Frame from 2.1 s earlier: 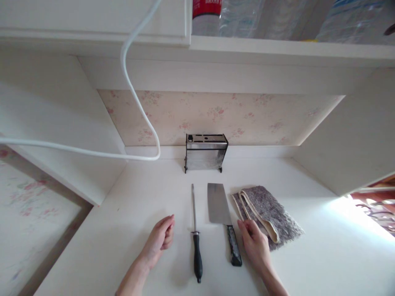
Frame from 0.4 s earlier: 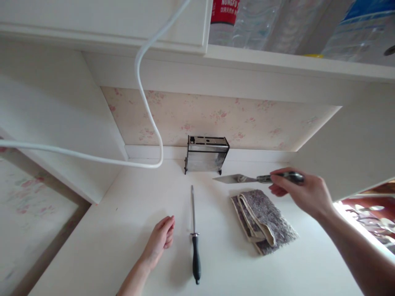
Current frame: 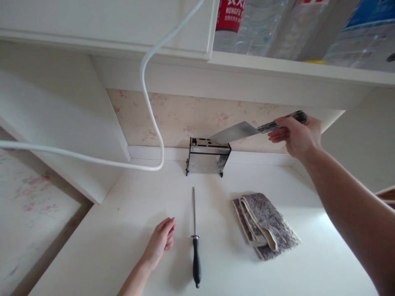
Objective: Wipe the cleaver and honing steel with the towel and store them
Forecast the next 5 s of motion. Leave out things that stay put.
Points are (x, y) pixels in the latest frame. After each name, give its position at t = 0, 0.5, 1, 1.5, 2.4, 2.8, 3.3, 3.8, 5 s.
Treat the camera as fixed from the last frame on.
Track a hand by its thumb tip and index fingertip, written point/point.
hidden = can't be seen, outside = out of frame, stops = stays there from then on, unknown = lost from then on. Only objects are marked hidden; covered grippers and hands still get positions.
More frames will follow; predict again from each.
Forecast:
cleaver with dark handle: (250, 131) (247, 126) (245, 125) (242, 124) (233, 132) (231, 134) (227, 136) stops
honing steel with black handle: (196, 238) (196, 238) (196, 238) (196, 238) (196, 238) (196, 238) (196, 238) (194, 237) (193, 109)
left hand: (176, 218)/(172, 230) (176, 218)/(172, 230) (176, 218)/(172, 230) (176, 218)/(172, 230) (176, 218)/(173, 230) (178, 220)/(174, 233) (185, 230)/(189, 232) (195, 250)/(206, 256) (195, 101)/(186, 103)
right hand: (275, 122)/(276, 123) (268, 112)/(269, 115) (266, 109)/(266, 115) (264, 110)/(264, 114) (243, 117)/(245, 121) (224, 138)/(227, 139) (223, 139)/(226, 135) (233, 187)/(231, 186) (239, 200)/(235, 199)

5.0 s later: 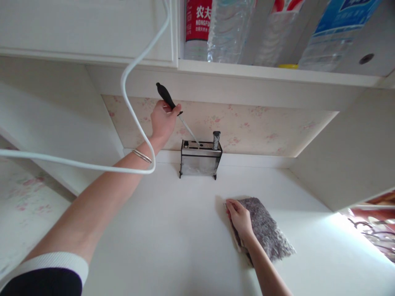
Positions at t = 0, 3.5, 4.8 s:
honing steel with black handle: (179, 113) (264, 150) (264, 150)
black and steel knife rack: (200, 159) (255, 171) (248, 171)
right hand: (228, 203)/(226, 202) (278, 176)/(284, 170) (185, 225)/(179, 220)

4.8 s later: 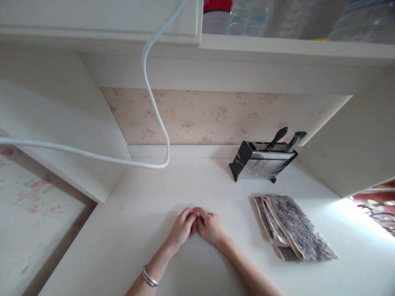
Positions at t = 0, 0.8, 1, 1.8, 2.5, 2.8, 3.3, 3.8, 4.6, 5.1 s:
left hand: (198, 212)/(199, 218) (198, 218)/(200, 221) (199, 217)/(201, 221) (199, 217)/(201, 221) (199, 216)/(201, 221) (199, 217)/(201, 220) (199, 217)/(201, 221) (199, 217)/(201, 221) (255, 165)/(251, 153) (257, 169)/(248, 149)
right hand: (199, 218)/(193, 213) (201, 220)/(194, 218) (201, 220)/(195, 218) (201, 220)/(196, 220) (201, 220)/(196, 220) (201, 219)/(196, 220) (201, 220)/(195, 220) (200, 220)/(195, 221) (307, 151)/(302, 153) (295, 151)/(289, 152)

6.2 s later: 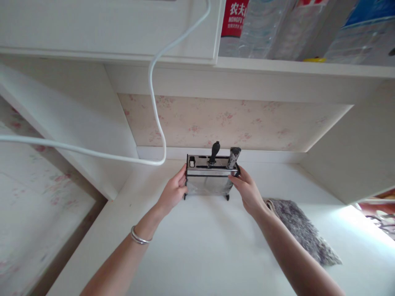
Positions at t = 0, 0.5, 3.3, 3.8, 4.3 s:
cleaver with dark handle: (233, 159) (233, 159) hidden (158, 236) (159, 237)
honing steel with black handle: (214, 155) (215, 151) (126, 244) stops
left hand: (188, 190)/(190, 162) (214, 157)/(213, 144) (117, 276)/(107, 267) (117, 273)/(108, 267) (119, 250)/(116, 244)
right hand: (230, 176)/(229, 166) (225, 217)/(225, 212) unknown

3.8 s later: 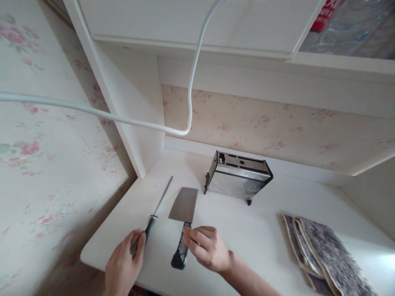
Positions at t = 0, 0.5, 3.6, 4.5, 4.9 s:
cleaver with dark handle: (184, 219) (181, 220) (180, 220) (181, 210) (179, 193)
honing steel with black handle: (153, 217) (155, 215) (157, 209) (159, 197) (159, 197)
folded gray towel: (326, 257) (326, 257) (300, 244) (224, 214) (212, 209)
left hand: (144, 240)/(138, 232) (150, 220)/(147, 215) (158, 215)/(158, 210) (183, 233)/(185, 225) (180, 211)/(182, 205)
right hand: (189, 242)/(183, 242) (184, 246)/(185, 248) (284, 248)/(284, 234) (219, 221)/(221, 206) (206, 213)/(209, 201)

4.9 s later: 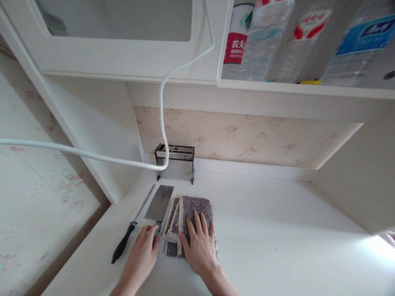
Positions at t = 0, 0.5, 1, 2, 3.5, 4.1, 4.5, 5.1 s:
left hand: (156, 237)/(159, 228) (203, 242)/(196, 256) (204, 240)/(195, 253) (201, 246)/(191, 258) (201, 249)/(190, 259) (201, 248)/(191, 259) (202, 249)/(192, 260) (179, 244)/(175, 261)
right hand: (183, 233)/(187, 219) (199, 255)/(200, 268) (201, 249)/(201, 263) (200, 261)/(200, 273) (200, 263)/(200, 275) (200, 263)/(201, 276) (200, 262)/(202, 275) (210, 240)/(207, 249)

